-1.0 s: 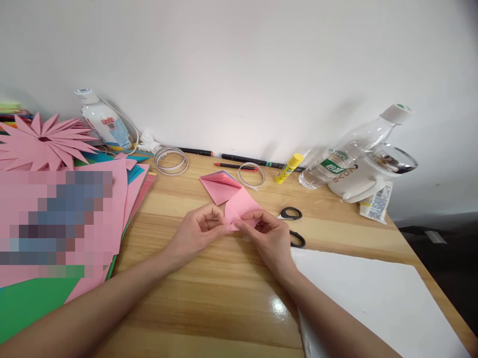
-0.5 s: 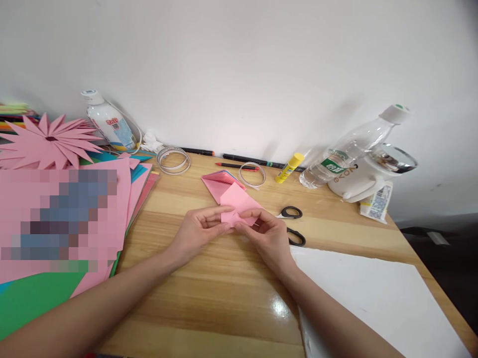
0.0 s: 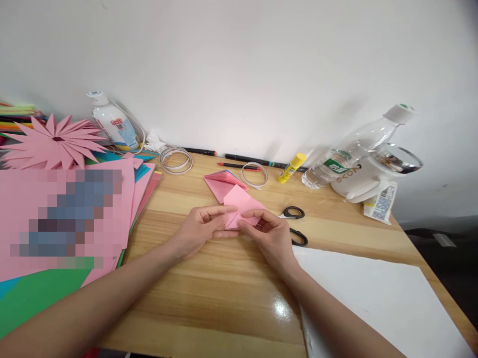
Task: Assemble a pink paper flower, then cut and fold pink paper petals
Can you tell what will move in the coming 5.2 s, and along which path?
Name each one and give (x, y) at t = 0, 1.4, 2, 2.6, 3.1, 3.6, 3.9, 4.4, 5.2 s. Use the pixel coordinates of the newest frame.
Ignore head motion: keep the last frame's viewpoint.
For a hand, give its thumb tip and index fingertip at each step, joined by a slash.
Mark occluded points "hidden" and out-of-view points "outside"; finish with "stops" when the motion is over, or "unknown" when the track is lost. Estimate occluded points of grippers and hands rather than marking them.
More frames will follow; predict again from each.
left hand: (234, 220)/(238, 211) (238, 229)/(240, 224) (239, 229)/(240, 224) (237, 228)/(240, 225) (238, 228)/(239, 222) (235, 229)/(239, 223) (237, 232)/(240, 228) (232, 225)/(233, 220) (227, 227)/(234, 217)
right hand: (241, 224)/(244, 218) (238, 227)/(239, 222) (238, 228)/(245, 221) (240, 225)/(253, 211) (239, 225)/(247, 205) stops

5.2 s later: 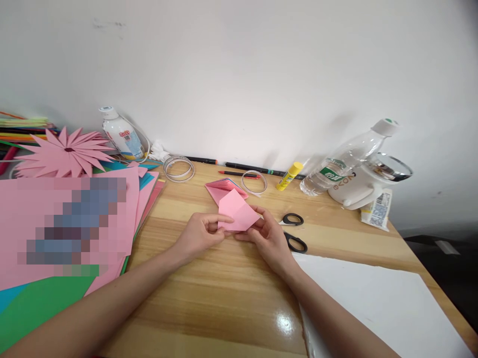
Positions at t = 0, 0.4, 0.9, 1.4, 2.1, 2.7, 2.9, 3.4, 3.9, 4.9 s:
folded pink paper piece: (237, 212) (238, 213) (242, 213) (247, 213) (235, 218) (238, 216) (238, 216) (239, 218) stops
left hand: (229, 234)/(235, 223) (230, 239)/(240, 225) (233, 234)/(241, 216) (228, 220)/(234, 209) (228, 220)/(231, 208) (232, 227)/(237, 215) (233, 228)/(239, 217) (238, 232)/(241, 219) stops
right hand: (246, 230)/(247, 209) (250, 221)/(251, 209) (246, 224)/(250, 210) (239, 235)/(244, 212) (240, 236)/(235, 227) (239, 234)/(241, 234) (241, 230)/(244, 231) (241, 229)/(245, 229) (242, 229)/(246, 227) (242, 229)/(247, 222)

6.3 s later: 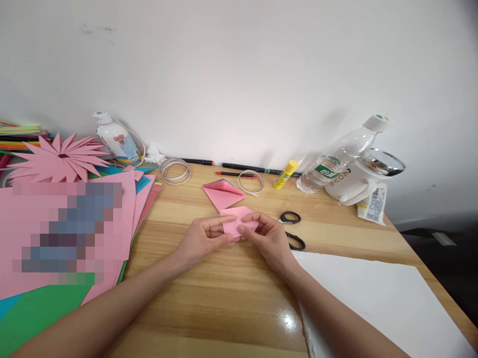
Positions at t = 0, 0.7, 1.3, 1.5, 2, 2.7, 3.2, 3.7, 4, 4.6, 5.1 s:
left hand: (237, 237)/(239, 219) (235, 230)/(223, 200) (235, 233)/(228, 231) (236, 234)/(228, 230) (237, 233)/(230, 230) (236, 233)/(231, 228) (237, 233)/(236, 230) (240, 238)/(236, 232) (239, 240)/(236, 232) (236, 235)/(234, 229) (233, 229)/(229, 238)
right hand: (241, 229)/(243, 223) (241, 228)/(242, 224) (241, 227)/(242, 224) (241, 227)/(241, 224) (241, 226)/(243, 223) (243, 225)/(244, 220) (242, 226)/(243, 221) (241, 227)/(242, 222) (237, 238)/(241, 216) (244, 228)/(251, 205) (244, 225)/(251, 205)

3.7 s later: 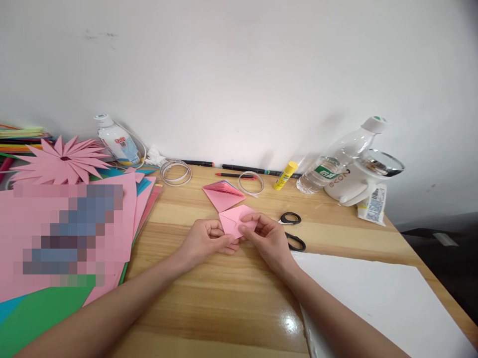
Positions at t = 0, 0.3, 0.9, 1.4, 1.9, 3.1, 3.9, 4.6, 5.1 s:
folded pink paper piece: (235, 220) (234, 221) (235, 218) (238, 223) (241, 232) (241, 240) (231, 222) (232, 218) (232, 218)
left hand: (240, 239)/(237, 233) (240, 241)/(237, 233) (236, 236)/(234, 231) (234, 231)/(229, 240) (237, 233)/(232, 242) (235, 230)/(234, 206) (228, 222)/(233, 214) (236, 236)/(236, 216) (235, 232)/(229, 204)
right hand: (241, 228)/(242, 223) (238, 239)/(241, 217) (244, 229)/(251, 207) (244, 226)/(251, 206) (248, 222)/(248, 217) (247, 221)/(251, 220) (236, 243)/(235, 232) (240, 232)/(243, 231) (240, 235)/(246, 228)

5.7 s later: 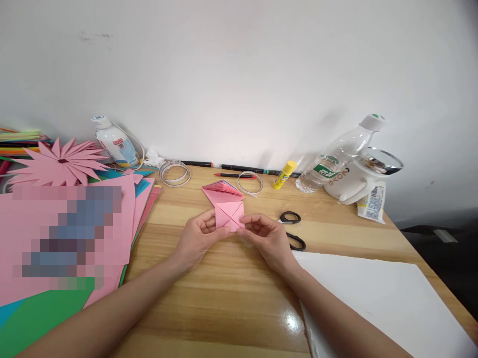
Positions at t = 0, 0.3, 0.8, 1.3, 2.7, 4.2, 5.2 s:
folded pink paper piece: (229, 217) (229, 217) (230, 219) (235, 216) (236, 216) (232, 217) (227, 232)
right hand: (239, 234)/(242, 223) (239, 234)/(241, 224) (238, 234)/(232, 226) (242, 231)/(238, 224) (241, 232)/(236, 227) (243, 232)/(244, 216) (248, 228)/(239, 223)

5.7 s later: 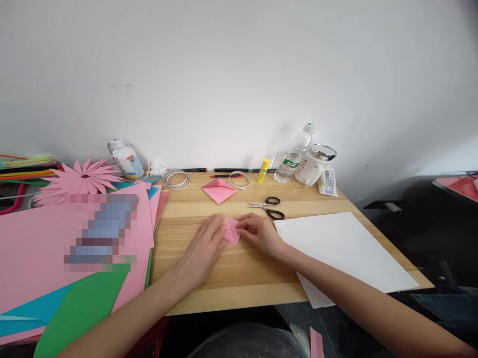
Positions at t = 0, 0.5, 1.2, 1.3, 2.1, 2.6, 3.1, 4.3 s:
folded pink paper piece: (231, 231) (234, 236) (235, 239) (235, 239) (234, 236) (236, 240) stops
left hand: (227, 242)/(230, 228) (225, 264)/(228, 243) (218, 280)/(231, 250) (218, 280)/(231, 249) (219, 255)/(228, 250) (223, 252)/(229, 247) (225, 250)/(230, 247) (230, 257)/(235, 264)
right hand: (239, 232)/(235, 232) (253, 257)/(239, 249) (257, 256)/(243, 252) (257, 250)/(242, 246) (252, 248)/(242, 243) (249, 255)/(239, 251) (250, 257)/(241, 255) (244, 251)/(243, 257)

